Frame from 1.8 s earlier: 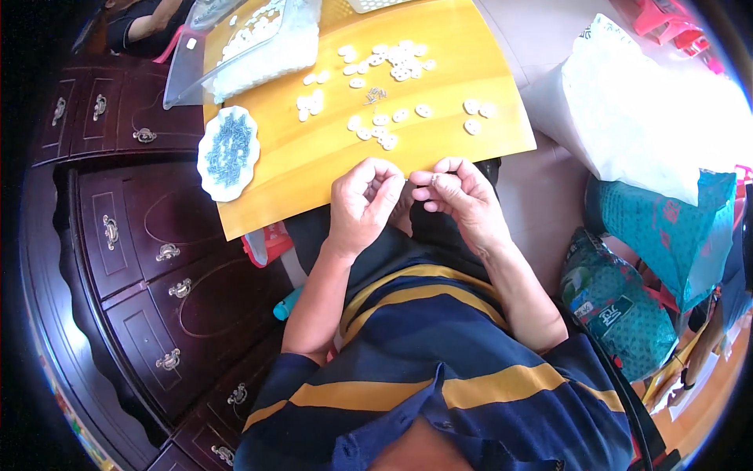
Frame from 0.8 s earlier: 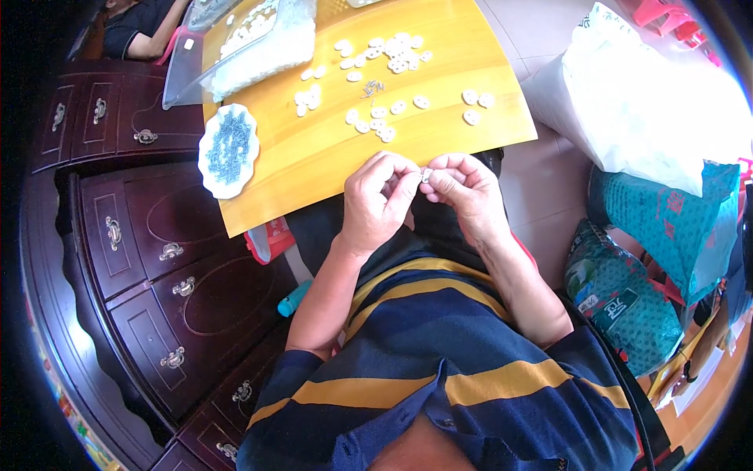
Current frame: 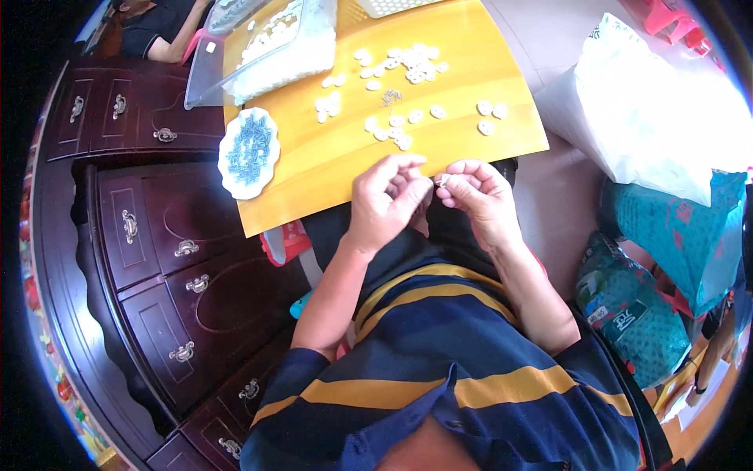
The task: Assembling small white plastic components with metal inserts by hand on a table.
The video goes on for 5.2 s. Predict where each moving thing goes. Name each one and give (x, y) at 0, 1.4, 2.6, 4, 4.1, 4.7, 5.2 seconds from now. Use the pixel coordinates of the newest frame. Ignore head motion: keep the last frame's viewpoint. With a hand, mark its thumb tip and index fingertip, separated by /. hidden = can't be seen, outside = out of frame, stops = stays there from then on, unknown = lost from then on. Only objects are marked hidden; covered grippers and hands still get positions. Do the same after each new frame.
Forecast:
white plastic toggle body: (442, 180) hidden (437, 186) (439, 187) (438, 186) (477, 156) (482, 136)
white oval two-hole shell: (381, 134) (421, 173) (433, 184) (435, 187) (434, 187) (477, 156) (481, 136)
left hand: (420, 177)/(416, 165) (415, 174)/(419, 164) (436, 192)/(435, 178) (440, 188)/(441, 176) (439, 188)/(441, 176) (395, 162)/(399, 146) (392, 162)/(396, 147)

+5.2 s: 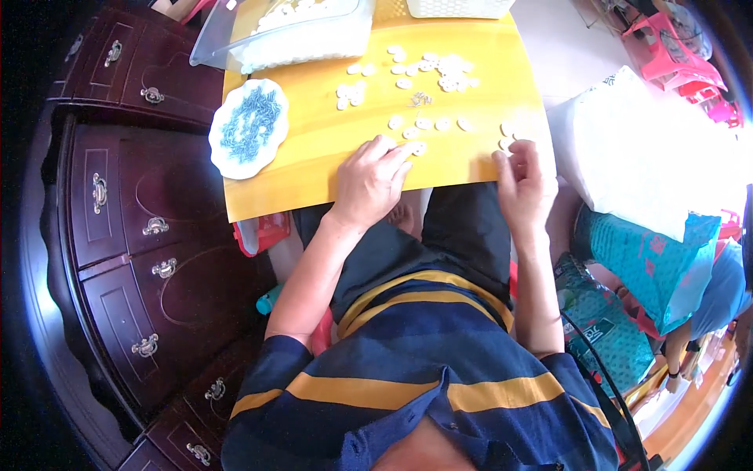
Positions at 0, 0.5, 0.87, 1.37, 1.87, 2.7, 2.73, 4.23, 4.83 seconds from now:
white plastic toggle body: hidden (408, 153) (407, 175) (442, 198) (455, 191) (449, 196) (449, 196) (441, 197) (441, 195)
left hand: (408, 164)/(415, 149) (405, 172)/(407, 156) (406, 193)/(404, 178) (436, 199)/(431, 197) (414, 155)/(413, 130) (413, 134)/(416, 116) (413, 135)/(416, 116) (430, 192)/(429, 190) (432, 194)/(429, 193)
right hand: (495, 157)/(505, 152) (425, 153)/(426, 145) (446, 155)/(448, 140) (446, 197)/(435, 197) (464, 185)/(456, 194) (459, 192)/(450, 200) (458, 191)/(451, 200) (447, 195)/(441, 197) (445, 197)/(442, 197)

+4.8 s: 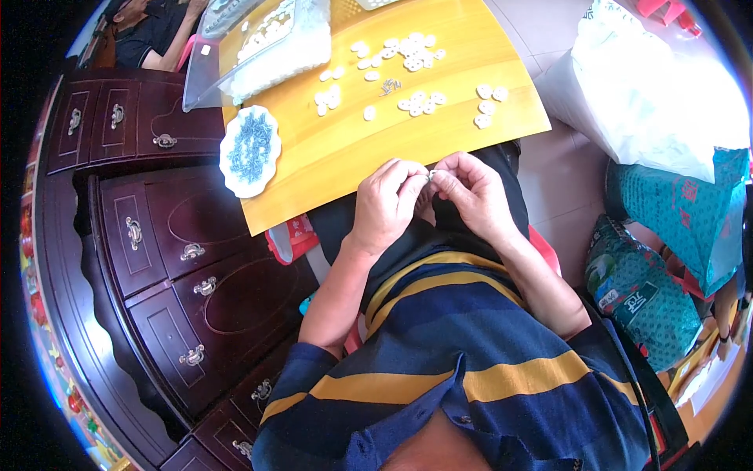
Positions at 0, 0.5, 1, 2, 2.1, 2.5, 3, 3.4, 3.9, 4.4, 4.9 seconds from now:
white plastic toggle body: (433, 174) (433, 174) (434, 170) (437, 168) (459, 155) (461, 152) (466, 148) (461, 150) (461, 153) (456, 156) (450, 158)
small metal spring: (428, 175) (429, 174) (431, 170) (431, 167) hidden hidden hidden hidden hidden hidden (446, 157)
white oval two-hole shell: (369, 113) (369, 113) (369, 113) (369, 113) (369, 113) (369, 113) (452, 229) (449, 227) (452, 206) (486, 207) (453, 181)
left hand: (421, 175)/(419, 175) (422, 172)/(420, 173) (419, 167)/(420, 159) (369, 139)/(373, 137) (373, 160)/(378, 154) (435, 212)/(442, 205) (448, 230)/(452, 219) (453, 231)/(457, 220) (452, 213)/(452, 195) (470, 219)/(474, 208) (440, 188)/(443, 177)
right hand: (437, 175)/(435, 176) (438, 175)/(436, 175) (439, 169)/(436, 172) (450, 162)/(444, 167) (467, 152)/(461, 155) (469, 149)/(465, 148) (474, 146)/(469, 145) (470, 148)/(463, 148) (470, 149)/(463, 151) (465, 150)/(459, 154) (459, 158)/(453, 160)

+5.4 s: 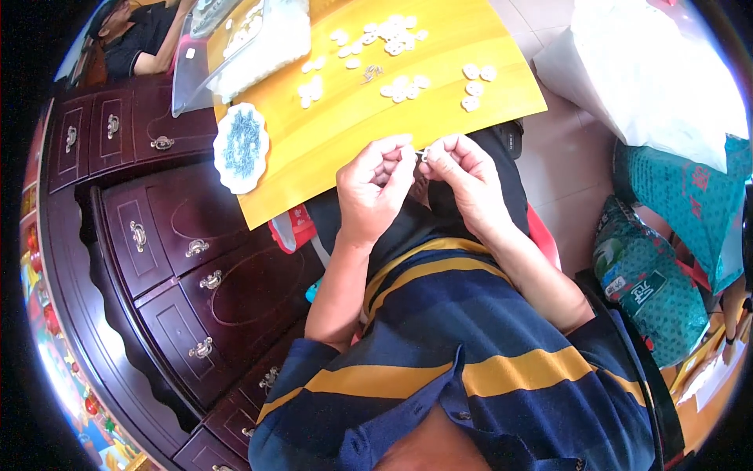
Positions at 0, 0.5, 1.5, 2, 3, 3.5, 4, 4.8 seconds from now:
white plastic toggle body: (426, 154) (423, 155) (424, 154) (427, 154) (433, 152) (437, 150) (450, 135) (486, 93)
white oval two-hole shell: (408, 152) (413, 155) (417, 154) (424, 154) (431, 152) (434, 150) (442, 134) (474, 94)
left hand: (409, 158)/(406, 140) (412, 159)/(415, 143) (415, 160)/(421, 144) (434, 167)/(426, 128) (433, 160)/(434, 141) (436, 156)/(437, 143) (418, 142)/(413, 117) (375, 89)/(374, 82)
right hand: (435, 151)/(429, 155) (430, 156)/(424, 159) (431, 154)/(421, 154) (439, 149)/(428, 151) (442, 147)/(432, 154) (446, 149)/(436, 153) (460, 133)/(449, 133) (491, 90)/(505, 91)

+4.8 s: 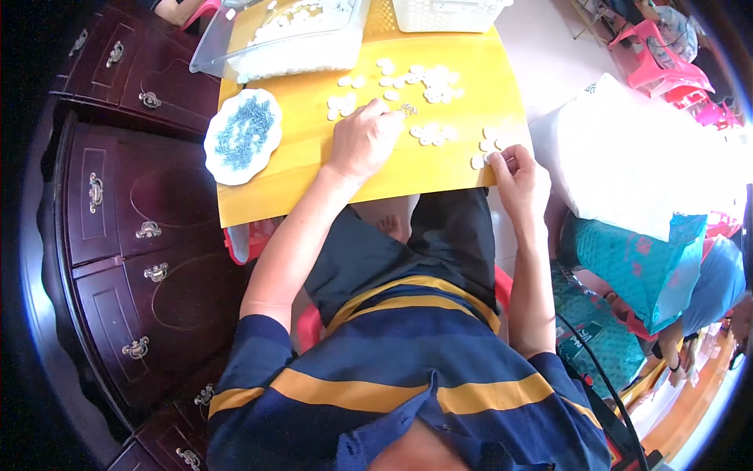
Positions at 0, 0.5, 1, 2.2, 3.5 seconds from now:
white plastic toggle body: (489, 158) (478, 143) hidden hidden hidden
white oval two-hole shell: (489, 158) (478, 143) hidden hidden hidden
left hand: (399, 127)/(399, 119) (391, 119)/(384, 118) (383, 141)/(376, 138) (401, 156)/(396, 152) (364, 151)/(364, 156)
right hand: (495, 157)/(505, 160) (476, 146)/(491, 146) (449, 130)/(453, 128) (415, 151)/(413, 159) (414, 90)/(418, 91)

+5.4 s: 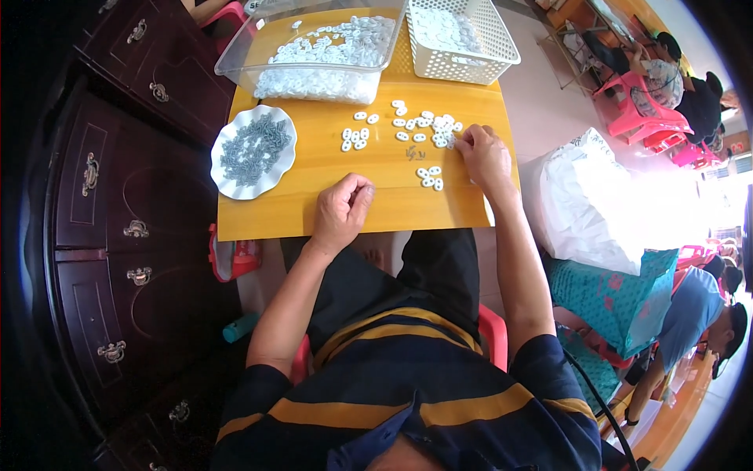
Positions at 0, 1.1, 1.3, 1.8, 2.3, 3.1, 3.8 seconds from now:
white plastic toggle body: (453, 141) (432, 221) (431, 222) (431, 223) (429, 224) (439, 215) hidden
left hand: (370, 188)/(367, 192) (422, 217)/(421, 216) (422, 217)/(421, 216) (421, 219)/(420, 219) (427, 223)/(425, 221) (416, 188)/(422, 174) (419, 195)/(414, 190)
right hand: (462, 141)/(467, 140) (438, 221)/(441, 210) (436, 222)/(441, 215) (434, 221)/(441, 218) (431, 224)/(439, 224) (444, 216)/(447, 204) unknown

